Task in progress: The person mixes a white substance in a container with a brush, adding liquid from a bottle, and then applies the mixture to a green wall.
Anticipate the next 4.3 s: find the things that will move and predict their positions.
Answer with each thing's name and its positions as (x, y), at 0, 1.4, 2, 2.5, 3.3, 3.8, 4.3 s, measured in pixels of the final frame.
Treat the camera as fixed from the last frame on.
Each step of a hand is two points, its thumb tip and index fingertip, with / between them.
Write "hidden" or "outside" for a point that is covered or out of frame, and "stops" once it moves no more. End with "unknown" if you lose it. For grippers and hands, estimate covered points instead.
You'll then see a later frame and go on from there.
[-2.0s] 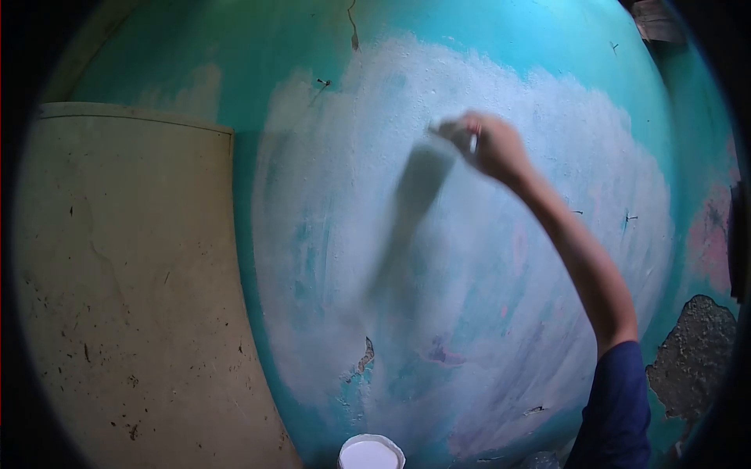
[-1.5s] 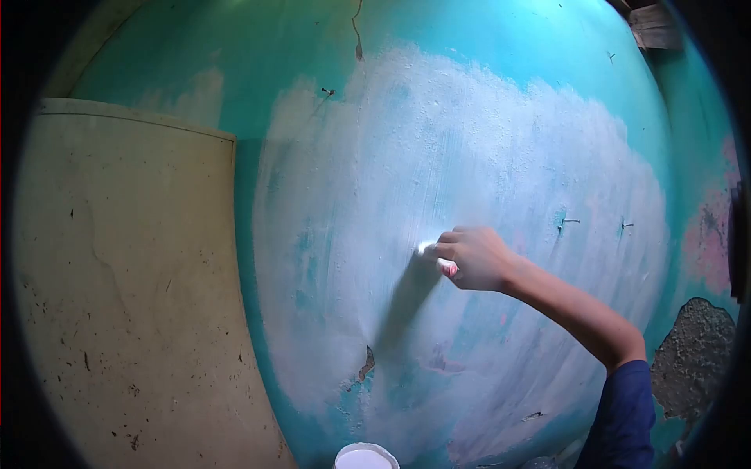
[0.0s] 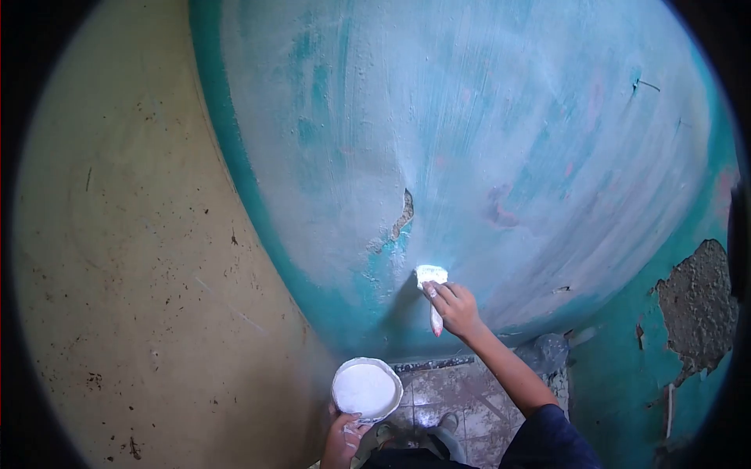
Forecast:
paintbrush with red-tipped handle: (433, 290) (440, 294) (435, 277) (446, 244) (442, 282) (428, 278) (409, 318)
left hand: (356, 419)/(346, 398) (357, 422)/(347, 398) (359, 424)/(348, 401) (351, 425)/(351, 408) (355, 428)/(351, 410) (353, 431)/(348, 411) (346, 431)/(337, 407)
right hand: (439, 296)/(430, 280) (445, 302)/(437, 289) (441, 290)/(432, 273) (445, 266)/(438, 245) (443, 295)/(440, 281) (427, 294)/(421, 275) (414, 325)/(408, 312)

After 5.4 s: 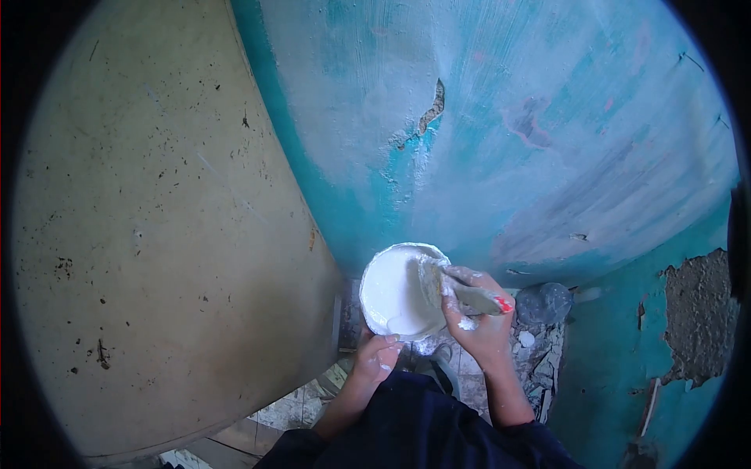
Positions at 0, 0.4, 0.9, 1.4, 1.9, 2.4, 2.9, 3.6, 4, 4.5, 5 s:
paintbrush with red-tipped handle: (452, 290) (444, 283) (508, 272) (529, 270) (546, 257) (557, 244) (683, 76) hidden (592, 138) (643, 50) (652, 35)
small white paint tub: (404, 291) (416, 293) (438, 288) (484, 283) (512, 277) (518, 273) (507, 262) (473, 278) (459, 288) (466, 289) (478, 284)
left hand: (390, 340)/(383, 301) (408, 340)/(394, 300) (429, 334)/(407, 295) (482, 327)/(452, 290) (517, 316)/(481, 287) (520, 313)/(490, 284) (500, 302)/(480, 266) (463, 313)/(449, 284) (448, 321)/(445, 303) (450, 321)/(455, 313) (471, 319)/(462, 300)
right hand: (451, 296)/(456, 275) (444, 293)/(447, 274) (519, 268)/(515, 258) (539, 266)/(530, 258) (556, 253)/(546, 245) (566, 242)/(559, 235) (680, 84)/(687, 71) (664, 50)/(664, 32) (600, 146)/(593, 127) (642, 73)/(639, 50) (656, 50)/(651, 33)

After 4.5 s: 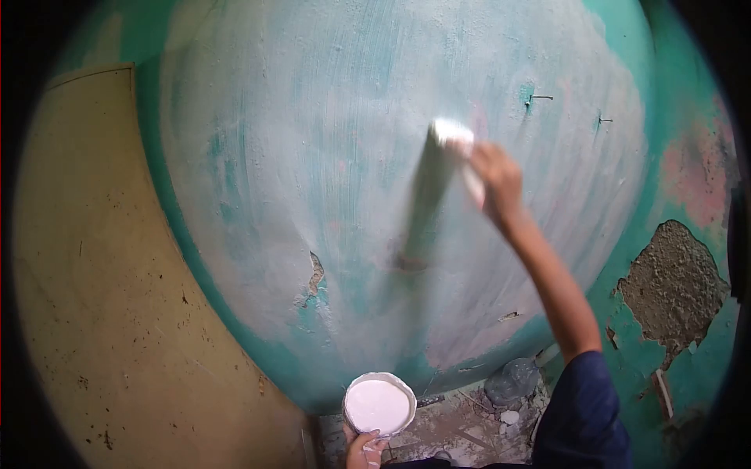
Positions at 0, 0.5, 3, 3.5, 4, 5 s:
paintbrush with red-tipped handle: (459, 148) (466, 123) hidden hidden (443, 73) (447, 150)
small white paint tub: (379, 406) (388, 400) hidden hidden (391, 387) (363, 420)
left hand: (371, 433)/(376, 426) (388, 428)/(381, 415) unknown
right hand: (464, 170)/(453, 152) (475, 135)/(464, 122) unknown

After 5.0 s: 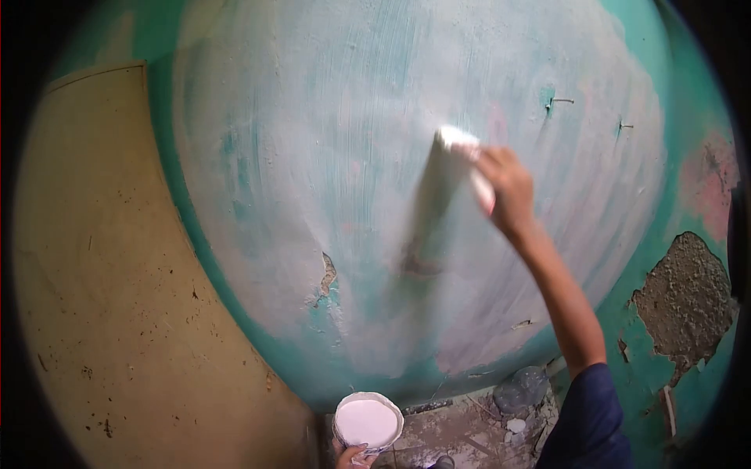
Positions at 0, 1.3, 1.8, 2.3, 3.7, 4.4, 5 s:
paintbrush with red-tipped handle: (465, 154) (454, 242) (418, 338) (430, 393) (480, 376) (528, 171) (543, 99)
small white paint tub: (367, 423) (354, 429) (353, 425) (384, 405) (417, 393) (436, 365) (436, 363)
left hand: (363, 448)/(366, 442) (347, 457)/(332, 432) (345, 454)/(329, 428) (380, 438)/(361, 410) (405, 426)/(391, 399) (434, 396)/(414, 376) (434, 391)/(413, 377)
right hand: (474, 176)/(463, 152) (462, 250)/(455, 231) (423, 349)/(421, 336) (428, 394)/(429, 379) (493, 372)/(483, 362) (535, 184)/(525, 167) (548, 113)/(541, 97)

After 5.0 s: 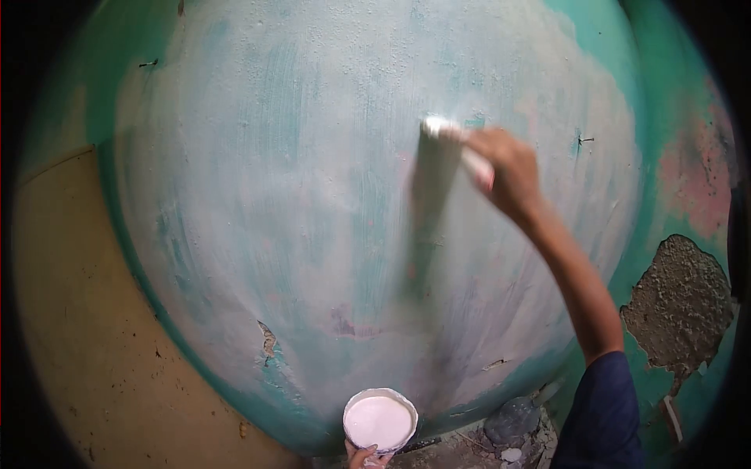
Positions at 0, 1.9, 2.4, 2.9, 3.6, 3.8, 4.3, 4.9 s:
paintbrush with red-tipped handle: (453, 140) hidden hidden hidden (435, 288) (434, 299) (424, 344) (408, 336)
small white paint tub: (380, 421) hidden hidden hidden (375, 436) (368, 436) (359, 451) (342, 446)

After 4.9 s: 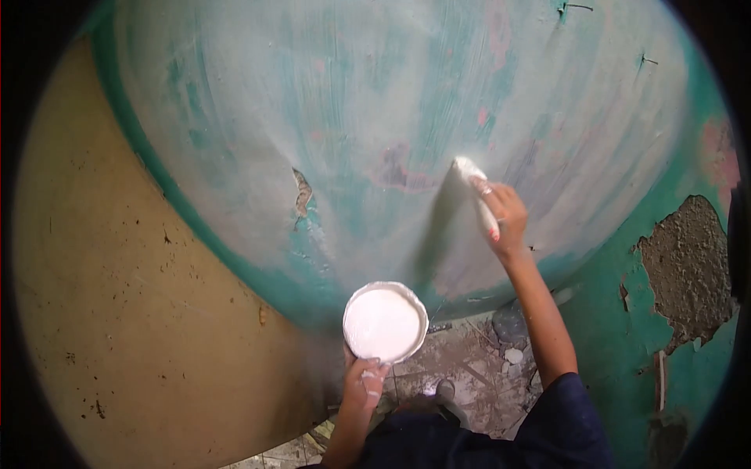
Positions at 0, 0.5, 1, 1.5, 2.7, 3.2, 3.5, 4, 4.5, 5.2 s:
paintbrush with red-tipped handle: (475, 188) (426, 308) (416, 321) (475, 299) (554, 259) (548, 284) (542, 291) (537, 278) (600, 191) (614, 143)
small white paint tub: (385, 324) (381, 322) (404, 338) (438, 325) (519, 288) (521, 289) (518, 291) (494, 281) (484, 278) (487, 277)
left hand: (374, 363)/(357, 329) (373, 365)/(355, 330) (397, 373)/(383, 345) (427, 360)/(412, 332) (521, 315)/(496, 298) (523, 317)/(499, 298) (519, 319)/(497, 297) (484, 312)/(471, 283) (468, 303)/(461, 274) (472, 298)/(463, 276)
right hand: (485, 196)/(479, 179) (425, 312)/(424, 294) (412, 332)/(415, 323) (475, 299)/(475, 287) (563, 257)/(555, 252) (559, 276)/(554, 272) (553, 281)/(545, 279) (549, 271)/(539, 269) (608, 193)/(609, 188) (619, 138)/(616, 136)

